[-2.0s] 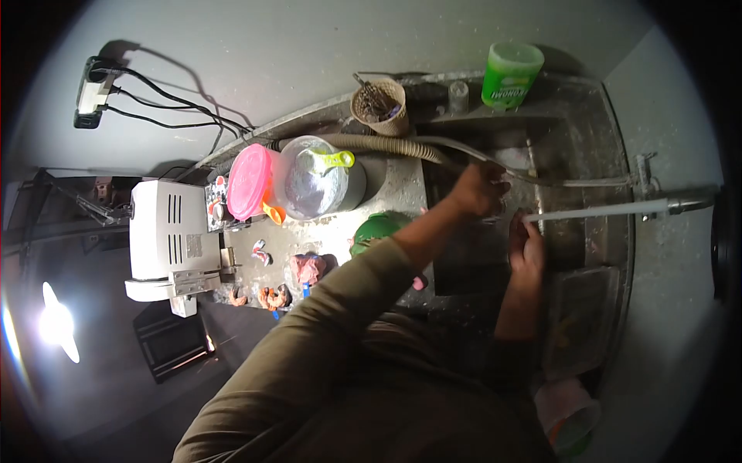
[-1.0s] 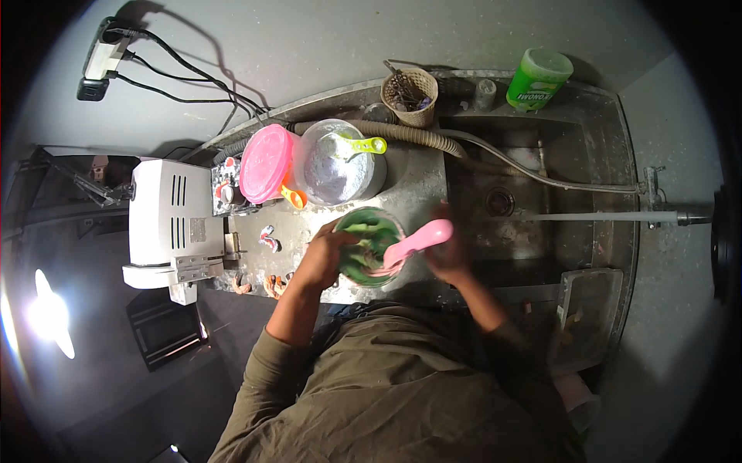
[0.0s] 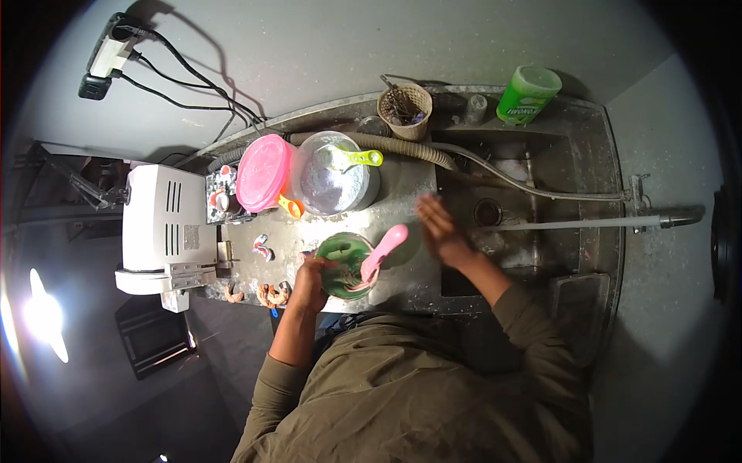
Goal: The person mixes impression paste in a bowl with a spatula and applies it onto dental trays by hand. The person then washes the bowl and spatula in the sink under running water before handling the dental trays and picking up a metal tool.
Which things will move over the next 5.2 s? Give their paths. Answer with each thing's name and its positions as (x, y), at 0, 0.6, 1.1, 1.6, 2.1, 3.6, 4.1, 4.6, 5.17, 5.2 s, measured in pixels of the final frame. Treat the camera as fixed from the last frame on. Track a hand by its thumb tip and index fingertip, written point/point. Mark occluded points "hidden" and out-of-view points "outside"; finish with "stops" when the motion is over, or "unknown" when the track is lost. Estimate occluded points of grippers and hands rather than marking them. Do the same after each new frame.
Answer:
green mixing bowl: (345, 265) (484, 212) (485, 233) (478, 228) (472, 214) (480, 224) stops
pink spatula: (383, 251) (518, 216) (511, 231) (506, 243) (506, 243) (509, 253) (505, 244) (509, 244) (510, 236) (511, 238)
left hand: (331, 264)/(343, 246) (479, 218)/(465, 201) (484, 227)/(484, 224) (480, 218)/(479, 216) (479, 214)/(475, 209) (486, 223)/(474, 212) stops
right hand: (427, 230)/(420, 211) (544, 226)/(539, 219) (494, 250)/(496, 244) (501, 226)/(495, 227) (499, 237)/(497, 234) (515, 226)/(510, 232) (519, 230)/(512, 222) (512, 225)/(514, 222) (508, 228)/(507, 217) (509, 228)/(506, 217)

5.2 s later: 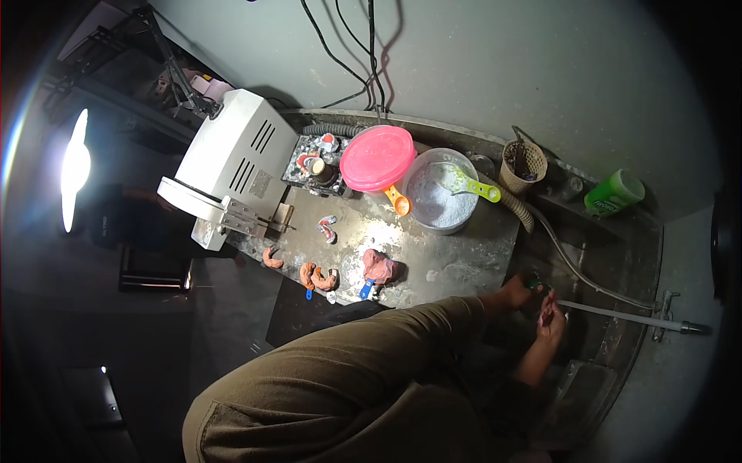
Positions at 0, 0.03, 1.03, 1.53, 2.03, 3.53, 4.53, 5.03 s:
pink spatula: (547, 310) (548, 312) (537, 312) (531, 311) (549, 296) hidden hidden hidden
left hand: (542, 287)/(539, 278) (542, 287)/(538, 278) (540, 283)/(545, 274) (541, 279)/(551, 267) (542, 284)/(551, 274) (532, 289)/(533, 278) (535, 275)/(533, 273) (537, 288)/(544, 276)
right hand: (551, 303)/(553, 292) (552, 302)/(552, 292) (547, 306)/(547, 298) (524, 318)/(520, 322) (546, 308)/(546, 308) (534, 305)/(537, 302) (513, 322)/(507, 325) (531, 303)/(525, 308)

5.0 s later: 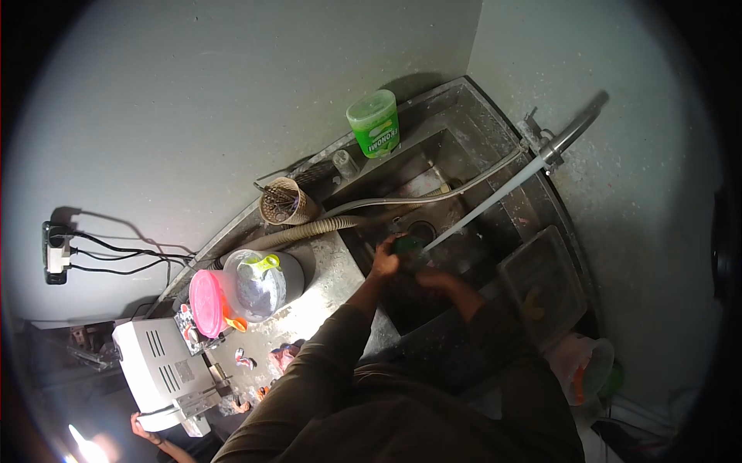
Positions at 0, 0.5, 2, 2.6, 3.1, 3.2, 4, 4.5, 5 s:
green mixing bowl: (408, 253) (412, 263) (411, 255) (413, 255) (420, 251) (424, 259) (419, 255) (415, 249) (424, 266)
pink spatula: hidden hidden hidden hidden (441, 248) (436, 247) (437, 247) (425, 257) (447, 271)
left hand: (408, 251)/(406, 234) (407, 253)/(411, 241) (410, 253)/(412, 242) (416, 259)/(416, 241) (419, 255)/(422, 247) (420, 255)/(425, 249) (411, 251)/(415, 252) (407, 248)/(412, 252) (418, 250)/(421, 260)
right hand: (416, 265)/(417, 273) (423, 276)/(426, 268) (408, 261)/(408, 251) (410, 251)/(408, 244) (422, 248)/(418, 248) (418, 249)/(415, 250) (420, 251)/(421, 257) (410, 258)/(417, 262) (423, 250)/(422, 256)

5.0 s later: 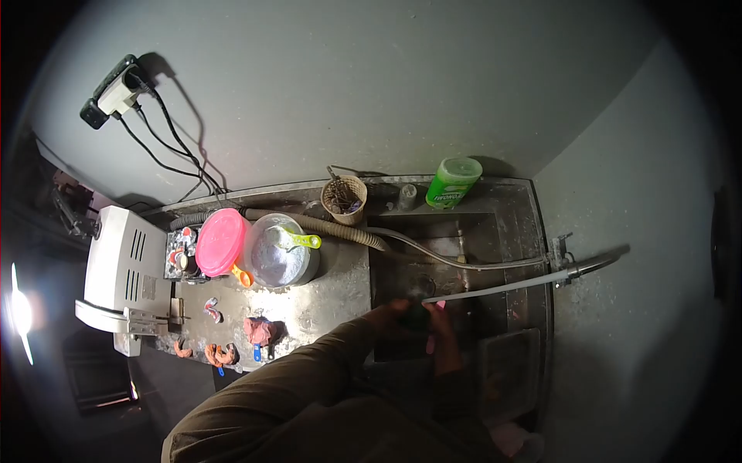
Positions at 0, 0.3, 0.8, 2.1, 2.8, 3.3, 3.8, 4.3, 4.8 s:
green mixing bowl: (415, 314) (418, 308) (419, 295) (335, 310) stops
pink spatula: (435, 326) (436, 327) (429, 323) (502, 319) (355, 315) stops
blue dental tray with pink impression paste and model: (259, 332) (259, 332) (259, 332) (259, 332) (259, 332) (262, 331) (258, 341) (231, 334) (224, 330)
left hand: (418, 298)/(414, 308) (415, 307)/(414, 304) (411, 289)/(416, 294) (322, 301)/(325, 298) (239, 351)/(238, 335) (248, 347)/(259, 335) (240, 344)/(246, 333) (208, 319)/(220, 322) (197, 324)/(209, 326)
right hand: (424, 299)/(419, 304) (430, 299)/(424, 306) (418, 309)/(416, 303) (475, 295)/(480, 302) (278, 346)/(286, 327) (273, 348)/(267, 319) (259, 344)/(267, 343) (233, 343)/(241, 335) (226, 331)/(235, 321)

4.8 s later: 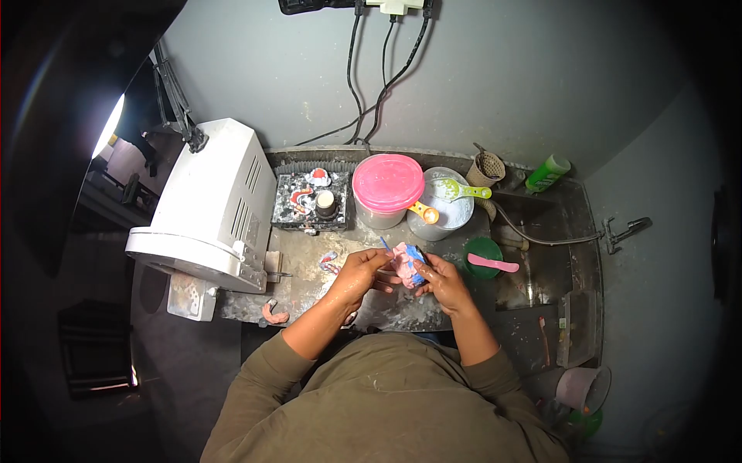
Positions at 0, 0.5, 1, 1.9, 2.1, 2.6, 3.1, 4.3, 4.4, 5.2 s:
blue dental tray with pink impression paste and model: (407, 265) (411, 271) (412, 281) (421, 295) (411, 291) (403, 284) (404, 270) (401, 265) (400, 266) (405, 261)
left hand: (389, 253)/(395, 259) (388, 265)/(390, 258) (383, 283)/(391, 267) (396, 260)/(438, 261) (389, 260)/(429, 265) (381, 277)/(406, 257) (383, 262)/(404, 244) (384, 259)/(397, 242) (382, 259)/(395, 242) (388, 253)/(396, 241)
right hand: (415, 264)/(410, 259) (431, 261)/(413, 263) (430, 265)/(418, 266) (448, 313)/(436, 266) (480, 280)/(475, 252) (494, 181)/(497, 171) (534, 145)/(531, 143) (531, 158)/(529, 162) (514, 163)/(516, 163) (498, 164)/(503, 165)

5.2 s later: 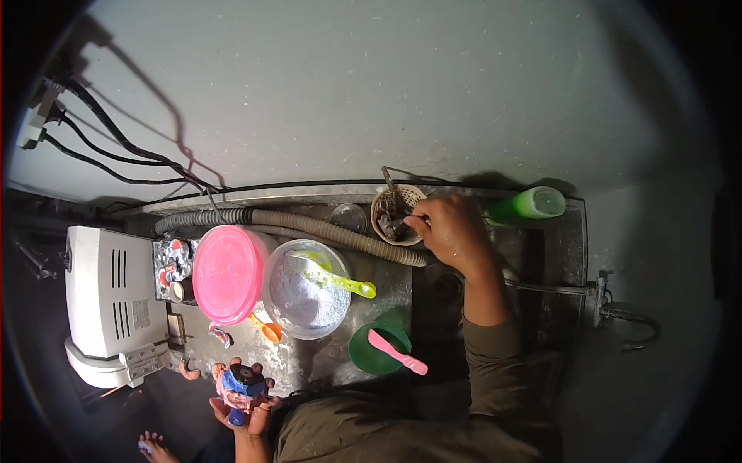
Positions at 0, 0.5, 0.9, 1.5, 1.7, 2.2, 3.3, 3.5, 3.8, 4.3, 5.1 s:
blue dental tray with pink impression paste and model: (242, 388) (245, 391) (241, 405) (237, 414) (234, 419) (236, 419) (239, 417) (237, 422) (237, 424) (243, 419) (243, 446)
small woven tool basket: (398, 215) (398, 215) (395, 224) (418, 232) (412, 224) (405, 233) (415, 208) (400, 210) (404, 218) (403, 236) (403, 236)
thin metal tool: hidden hidden hidden hidden hidden (397, 189) (445, 261) (430, 250) (439, 270) (323, 391) outside
left hand: (210, 396)/(235, 360) (212, 400)/(238, 363) (209, 412)/(233, 376) (208, 420)/(230, 390) (206, 422)/(227, 394) (208, 424)/(228, 397) (210, 416)/(234, 395) (208, 421)/(231, 401) (209, 423)/(231, 402) (210, 419)/(243, 397) (279, 458)/(225, 432)
right hand: (413, 221)/(423, 221) (432, 238)/(442, 224) (424, 224)/(425, 224) (435, 208)/(438, 212) (424, 210)/(431, 213) (393, 200)/(406, 199) (439, 216)/(443, 221) (427, 211)/(431, 219) (430, 225)/(437, 240) (325, 391)/(327, 386) (359, 455)/(352, 452)

